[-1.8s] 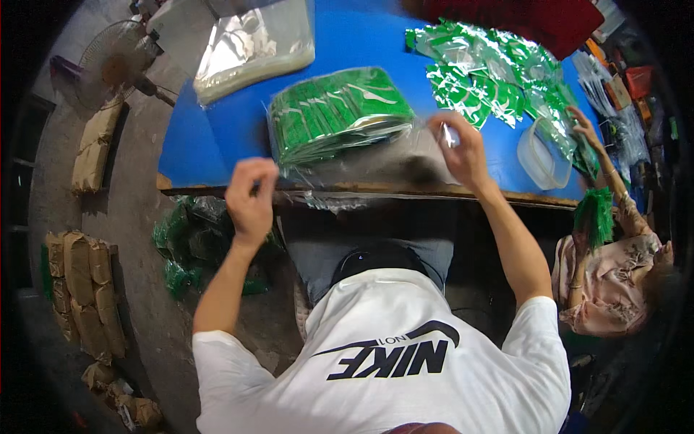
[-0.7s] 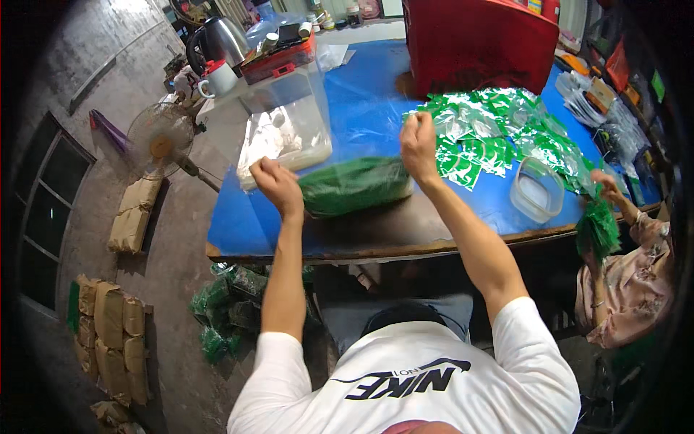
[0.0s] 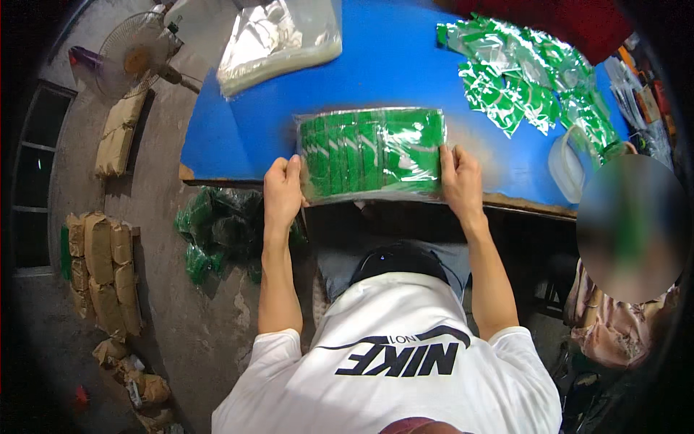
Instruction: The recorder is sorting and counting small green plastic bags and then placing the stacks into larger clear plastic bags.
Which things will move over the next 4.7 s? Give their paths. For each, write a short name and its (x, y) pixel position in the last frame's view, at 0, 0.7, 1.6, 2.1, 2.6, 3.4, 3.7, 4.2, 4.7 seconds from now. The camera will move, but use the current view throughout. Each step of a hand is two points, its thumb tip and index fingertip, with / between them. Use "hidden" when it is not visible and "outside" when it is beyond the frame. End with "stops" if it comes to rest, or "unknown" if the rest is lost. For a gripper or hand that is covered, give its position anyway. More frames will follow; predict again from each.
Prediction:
clear bag filled with green bags: (372, 153) (373, 169) hidden hidden hidden hidden hidden hidden hidden
stack of small green bags: hidden hidden hidden (390, 135) (383, 138) (350, 183) (351, 191) (367, 181) (354, 201)
loose pile of small green bags: (493, 74) (493, 74) (465, 87) (450, 89) (450, 79) stops
left hand: (296, 156)/(298, 175) (316, 181)/(281, 168) (232, 248)/(268, 223) (365, 219)/(371, 213) (365, 227)/(369, 219) (357, 205)/(353, 190) (357, 217)/(350, 198) (368, 206)/(367, 192) (355, 228)/(357, 205)
right hand: (444, 147)/(448, 164) (417, 129)/(442, 113) (459, 87)/(487, 67) (402, 207)/(402, 164) (411, 128)/(404, 101) (421, 158)/(445, 136) (426, 196)/(431, 177) (442, 137)/(463, 118) (426, 183)/(423, 178)

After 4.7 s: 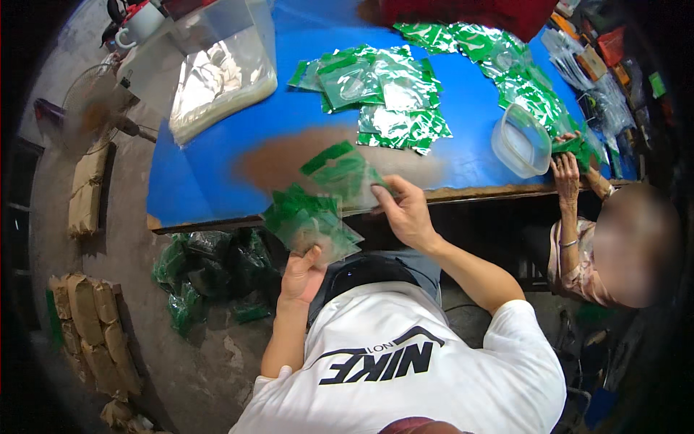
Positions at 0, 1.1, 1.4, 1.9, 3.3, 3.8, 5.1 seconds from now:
stack of small green bags: (309, 225) (321, 217) (341, 236) (336, 231) (283, 240) (344, 254) (310, 227)
left hand: (315, 249)/(313, 227) (316, 238)/(308, 223) (336, 254)/(329, 234) (324, 247)/(318, 228) (288, 261)/(278, 243) (321, 253)/(326, 238) (312, 250)/(303, 226)
right hand: (372, 192)/(369, 189) (404, 144)/(416, 123) (408, 175)/(405, 164) (378, 208)/(393, 155) (382, 182)/(389, 145) (367, 227)/(368, 219) (390, 188)/(383, 186)

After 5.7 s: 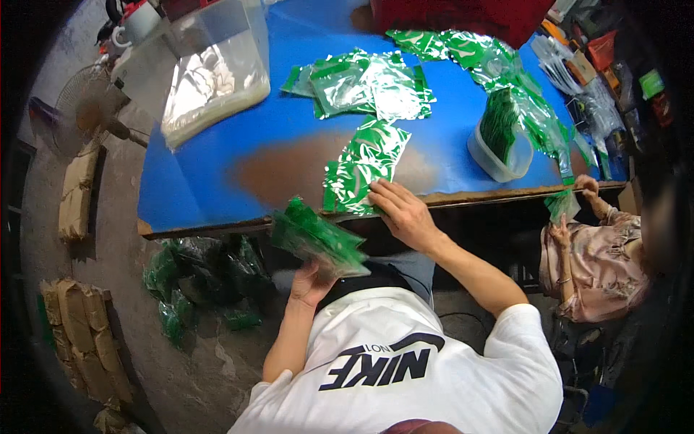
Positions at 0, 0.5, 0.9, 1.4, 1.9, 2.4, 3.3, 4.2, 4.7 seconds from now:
stack of small green bags: (317, 238) (302, 229) (303, 210) (320, 141) (313, 158) (275, 165) (275, 133) (264, 166) (250, 176)
left hand: (314, 263)/(321, 239) (297, 256)/(300, 240) (305, 232)/(299, 212) (318, 184)/(287, 136) (324, 177)/(309, 155) (291, 182)/(272, 164) (291, 147)/(267, 142) (287, 173)/(268, 165) (261, 187)/(250, 172)
right hand: (383, 210)/(375, 193) (377, 212)/(369, 169) (332, 197)/(335, 178) (335, 172)/(343, 132) (331, 190)/(344, 138) (346, 167)/(364, 137) (367, 145)/(370, 140) (356, 226)/(352, 222) (363, 240)/(361, 234)

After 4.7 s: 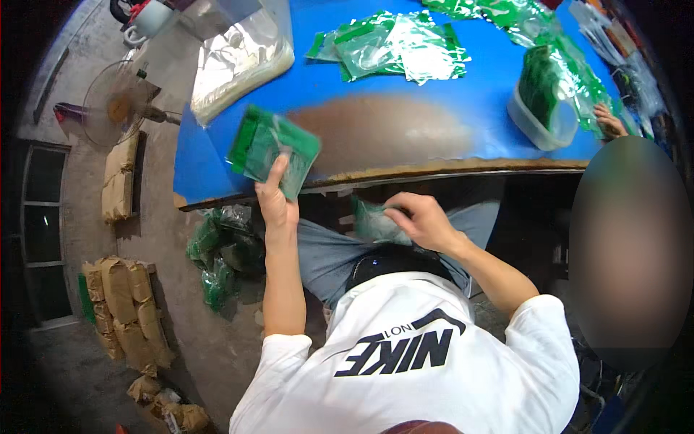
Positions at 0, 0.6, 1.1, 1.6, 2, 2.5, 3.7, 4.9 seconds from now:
stack of small green bags: (273, 150) (338, 176) (321, 205) (316, 196) (329, 202) (324, 202) (302, 196) (322, 182)
loose pile of small green bags: (393, 47) (393, 47) (383, 55) (361, 66) stops
single small green bag: (377, 221) (348, 169) hidden hidden hidden hidden hidden hidden
left hand: (285, 160)/(274, 146) (337, 185)/(344, 169) (325, 218)/(319, 202) (316, 222)/(318, 206) (332, 225)/(328, 205) (325, 232)/(324, 211) (304, 225)/(304, 205) (320, 219)/(326, 195)
right hand: (391, 212)/(390, 206) (371, 170)/(382, 163) (363, 81)/(376, 48) (361, 205)/(345, 171) (383, 195)/(384, 170) (368, 194)/(358, 168) (334, 175)/(336, 166) (378, 151)/(375, 146)

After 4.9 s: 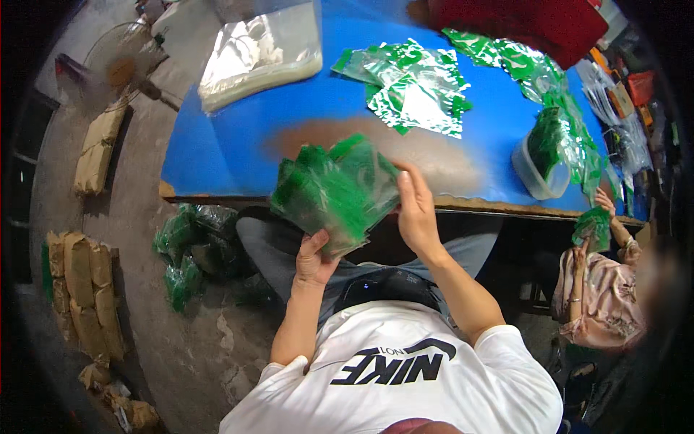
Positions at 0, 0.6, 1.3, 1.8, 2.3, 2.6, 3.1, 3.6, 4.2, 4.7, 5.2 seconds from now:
stack of small green bags: (329, 197) (316, 214) (310, 212) (308, 210) (306, 221) (316, 204) (303, 214) (312, 216) (347, 138) (338, 137) (344, 124)
loose pile of small green bags: (410, 85) (410, 85) (410, 85) (410, 85) (394, 72) (408, 70) (398, 76) stops
left hand: (320, 234)/(327, 211) (319, 246)/(319, 221) (316, 241)/(316, 218) (307, 244)/(310, 221) (301, 260)/(305, 233) (305, 244)/(308, 221) (299, 252)/(302, 229) (292, 237)/(308, 215) (345, 175)/(325, 126) (347, 161)/(305, 105) (342, 169)/(332, 130)
right hand: (394, 176)/(388, 171) (368, 201)/(366, 185) (353, 237)/(341, 218) (357, 211)/(352, 188) (408, 90)/(408, 84) (359, 101)/(375, 80) (369, 75)/(392, 54) (367, 164)/(337, 151) (355, 178)/(376, 100) (346, 166)/(364, 108) (362, 142)/(371, 115)

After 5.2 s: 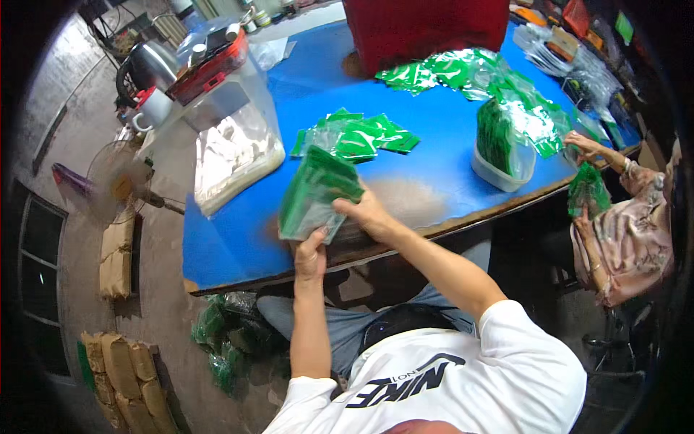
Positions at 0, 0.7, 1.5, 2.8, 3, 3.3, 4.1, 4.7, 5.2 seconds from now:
stack of small green bags: (319, 194) (339, 203) (338, 217) (395, 202) (394, 203) (391, 197) (366, 213) (362, 242) (366, 229)
large clear plastic bag: hidden hidden hidden (247, 153) (236, 160) (285, 214) (377, 207) (381, 240) (396, 236)
left hand: (328, 232)/(312, 202) (349, 235)/(318, 196) (298, 212)/(294, 192) (231, 152)/(229, 163) (210, 137)/(207, 146) (254, 182)/(249, 191) (417, 258)/(405, 251) (400, 156)/(400, 149) (293, 220)/(292, 216)
right hand: (335, 205)/(339, 179) (349, 220)/(349, 176) (332, 239)/(328, 199) (414, 184)/(396, 184) (413, 186)/(396, 185) (403, 183)/(389, 184) (358, 197)/(357, 199) (337, 237)/(338, 226) (362, 205)/(357, 215)

